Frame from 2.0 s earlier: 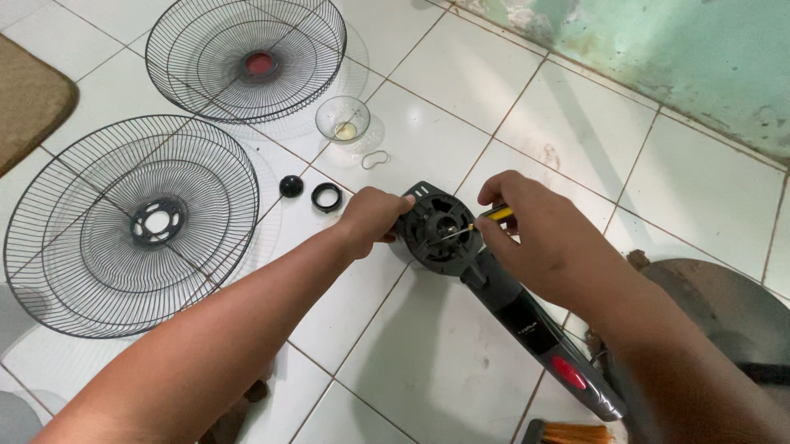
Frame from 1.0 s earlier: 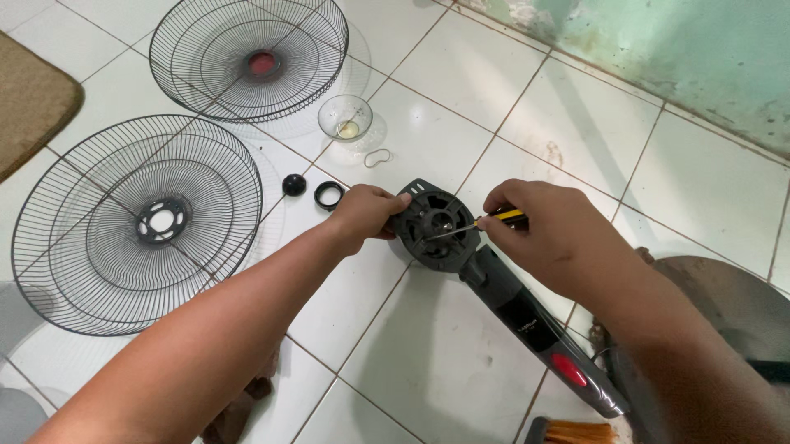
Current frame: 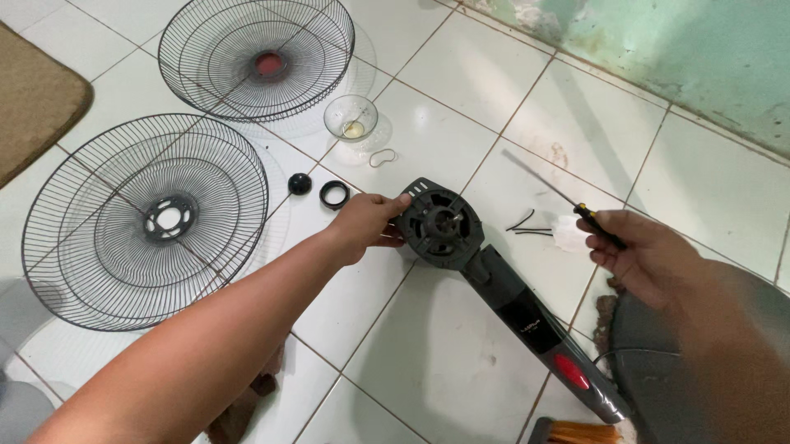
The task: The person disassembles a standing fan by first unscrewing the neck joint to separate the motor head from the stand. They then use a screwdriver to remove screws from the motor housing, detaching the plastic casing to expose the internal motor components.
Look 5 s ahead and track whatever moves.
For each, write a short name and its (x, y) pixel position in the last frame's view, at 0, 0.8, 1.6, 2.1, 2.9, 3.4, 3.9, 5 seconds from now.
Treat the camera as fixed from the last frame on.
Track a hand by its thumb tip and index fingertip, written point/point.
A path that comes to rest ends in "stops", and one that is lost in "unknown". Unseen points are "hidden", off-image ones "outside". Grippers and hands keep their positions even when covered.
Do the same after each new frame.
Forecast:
yellow and black screwdriver: (578, 210) (497, 231) (498, 235) (492, 220) (498, 228) (499, 234) (497, 230) (510, 244)
left hand: (407, 196)/(407, 217) (408, 234)/(407, 215) (404, 229)/(410, 209) (402, 228)/(408, 210) (405, 215)/(404, 206) (447, 193)/(431, 203) (449, 200)/(430, 202) (396, 201)/(403, 227)
right hand: (599, 217)/(586, 219) (485, 230)/(475, 234) (482, 233)/(473, 234) (474, 231)/(472, 235) (481, 234)/(475, 237) (483, 235)/(471, 236) (478, 238)/(471, 238) (484, 242)/(486, 255)

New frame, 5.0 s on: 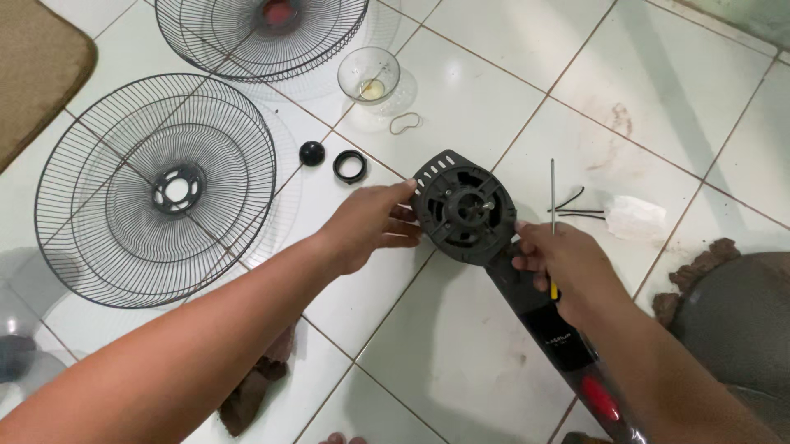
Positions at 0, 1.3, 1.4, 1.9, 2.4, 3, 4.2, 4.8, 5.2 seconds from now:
yellow and black screwdriver: (553, 228) (516, 274) (520, 270) (532, 266) (556, 249) (470, 237) (580, 304) (572, 308) (570, 312)
left hand: (412, 179)/(422, 207) (436, 179)/(431, 197) (435, 181)/(435, 198) (442, 184)/(441, 209) (432, 188)/(431, 211) (433, 215)/(436, 211) (438, 242)/(434, 217) (441, 236)/(436, 213) (444, 235)/(434, 216)
right hand: (520, 225)/(522, 240) (480, 246)/(479, 258) (484, 243)/(486, 257) (493, 243)/(496, 260) (548, 262)/(530, 276) (481, 258)/(474, 242) (458, 241)/(468, 256) (455, 242)/(465, 259) (454, 244)/(468, 266)

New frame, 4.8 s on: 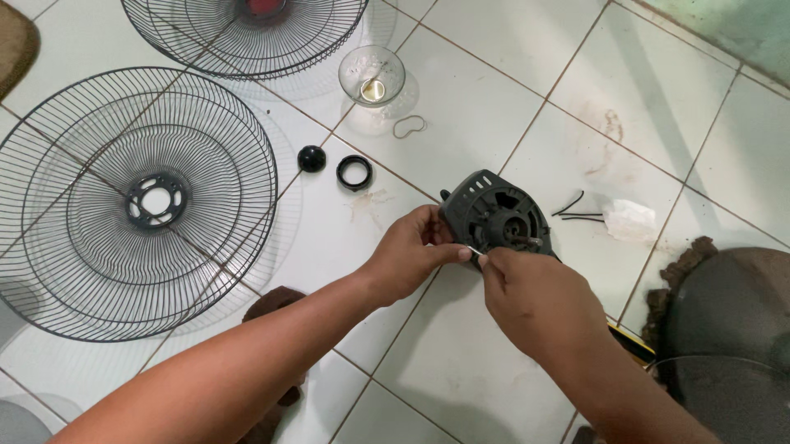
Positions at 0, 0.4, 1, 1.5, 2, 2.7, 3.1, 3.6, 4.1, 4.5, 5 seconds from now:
yellow and black screwdriver: (620, 335) (616, 339) (611, 337) (608, 343) (605, 346) (478, 265) (474, 257) (614, 350) (615, 348) (483, 261) (632, 319)
left hand: (468, 254)/(457, 228) (471, 253)/(455, 232) (465, 262)/(456, 232) (469, 256)/(457, 227) (469, 255)/(457, 228) (471, 261)/(449, 240) (471, 260)/(451, 236) (471, 258)/(455, 232) (473, 258)/(450, 236) (475, 258)/(454, 236) (461, 206)/(455, 233)
right hand: (491, 265)/(497, 280) (489, 266)/(500, 287) (487, 266)/(498, 283) (484, 267)/(497, 286) (482, 269)/(496, 288) (485, 278)/(496, 294) (484, 270)/(495, 289) (487, 270)/(496, 289) (489, 270)/(496, 292) (492, 266)/(498, 283) (568, 246)/(557, 253)

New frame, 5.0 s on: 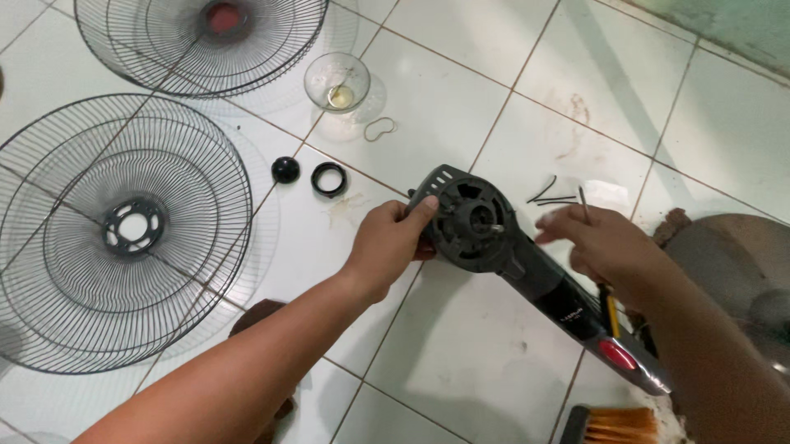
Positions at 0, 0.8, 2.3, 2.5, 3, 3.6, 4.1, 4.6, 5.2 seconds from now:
yellow and black screwdriver: (605, 291) (561, 319) (610, 204) (611, 198) (606, 210) (514, 246) (517, 255) (512, 255) (619, 348)
black fan motor head with stand column: (472, 224) (473, 240) (463, 243) (463, 244) (464, 242) (466, 248) (467, 253) (464, 258) (456, 259)
left hand: (429, 198)/(429, 225) (447, 193)/(433, 210) (485, 211)/(457, 189) (484, 211)/(458, 189) (483, 210)/(461, 190) (507, 222)/(495, 218) (514, 217)/(495, 220) (515, 218)/(488, 221) (498, 206)/(476, 205)
right hand: (537, 227)/(530, 235) (512, 252)/(506, 256) (504, 200)/(491, 200) (509, 201)/(490, 200) (504, 211)/(491, 211) (526, 253)/(507, 260) (527, 263)/(509, 260) (522, 262)/(508, 260) (517, 260)/(501, 257)

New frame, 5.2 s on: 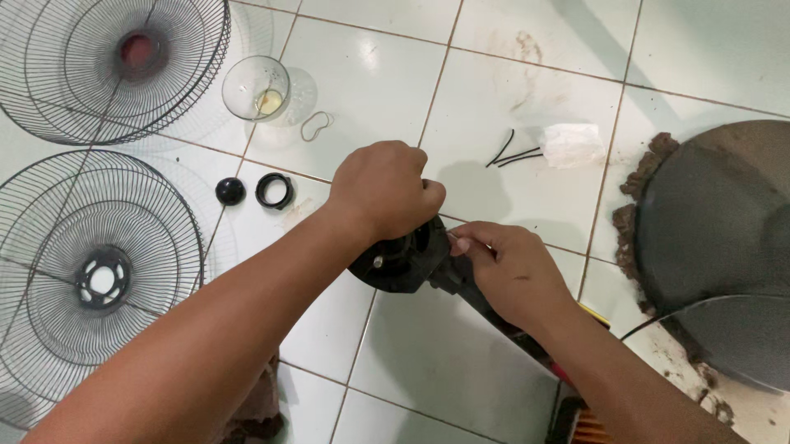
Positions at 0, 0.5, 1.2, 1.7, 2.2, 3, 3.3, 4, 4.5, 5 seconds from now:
yellow and black screwdriver: (588, 312) (567, 284) (543, 250) (546, 249) (438, 210) (438, 207) (438, 206) (433, 213) stops
black fan motor head with stand column: (400, 254) (390, 245) (406, 200) (400, 164) (399, 171) (398, 166) (398, 166) (392, 170) stops
left hand: (428, 187)/(410, 190) (436, 168)/(413, 177) (383, 219)/(354, 207) (364, 183)/(352, 151) (438, 221)/(418, 197) (438, 214)/(426, 199) (437, 213)/(426, 200) stops
right hand: (462, 240)/(450, 239) (447, 250)/(434, 252) (470, 196)/(452, 183) (448, 198)/(443, 189) (444, 212)/(438, 157) (443, 211)/(439, 156) (444, 210)/(441, 157) (434, 212)/(427, 203) stops

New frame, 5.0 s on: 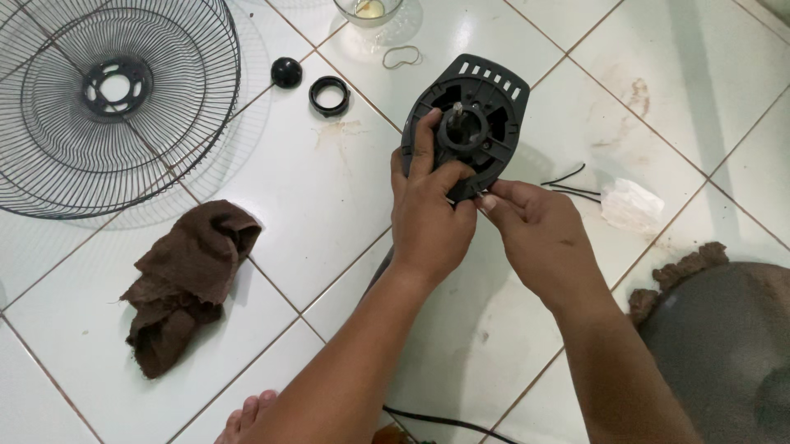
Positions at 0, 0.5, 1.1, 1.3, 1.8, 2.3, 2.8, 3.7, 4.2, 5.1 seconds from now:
yellow and black screwdriver: (481, 196) (580, 289) (589, 275) (616, 265) (616, 247) (592, 258) (487, 243) (511, 260) (520, 262) (524, 273)
left hand: (479, 199)/(476, 186) (469, 199)/(469, 185) (470, 193)/(471, 183) (469, 193)/(473, 179) (462, 195)/(475, 179) (472, 200)/(465, 180) (465, 196)/(467, 178) (469, 205)/(465, 176) (428, 133)/(416, 116) (424, 140)/(416, 113)
right hand: (485, 198)/(479, 190) (484, 199)/(479, 203) (483, 191)/(486, 202) (480, 191)/(485, 197) (481, 198)/(493, 203) (503, 170)/(512, 176) (480, 164)/(492, 177) (477, 170)/(494, 175) (489, 170)/(505, 173) (492, 174)/(499, 172)

